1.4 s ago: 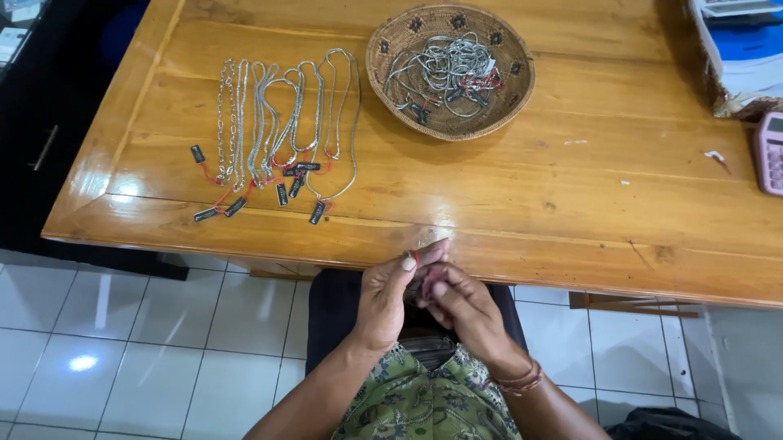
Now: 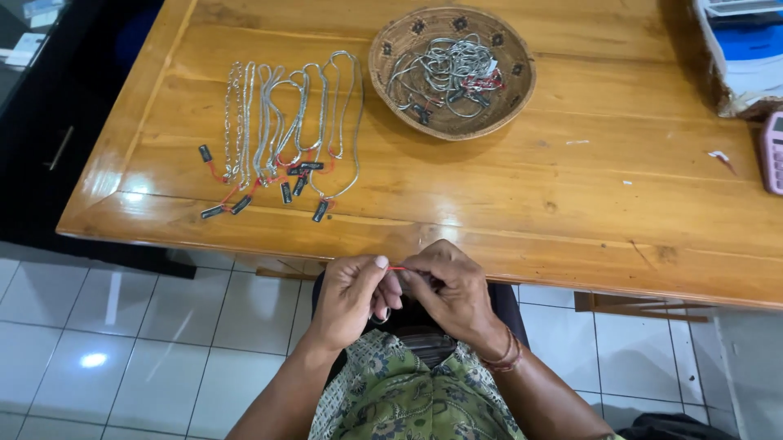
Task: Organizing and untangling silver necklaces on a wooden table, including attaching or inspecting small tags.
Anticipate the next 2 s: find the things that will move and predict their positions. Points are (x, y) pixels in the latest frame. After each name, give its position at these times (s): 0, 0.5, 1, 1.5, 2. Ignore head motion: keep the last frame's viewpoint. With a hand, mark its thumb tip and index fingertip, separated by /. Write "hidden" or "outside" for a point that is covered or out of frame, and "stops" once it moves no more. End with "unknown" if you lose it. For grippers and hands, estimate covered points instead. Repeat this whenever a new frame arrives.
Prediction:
silver necklace with red-string tag: (394, 271) (391, 270) (386, 283) (392, 293) (343, 268)
left hand: (387, 259)/(402, 288) (384, 256)/(400, 251) (382, 255)/(405, 257) (399, 307)/(412, 275) (300, 302)/(331, 266)
right hand: (405, 274)/(401, 268) (422, 315)/(417, 316) (434, 319)/(429, 320) (442, 314)/(436, 315) (407, 247)/(407, 249)

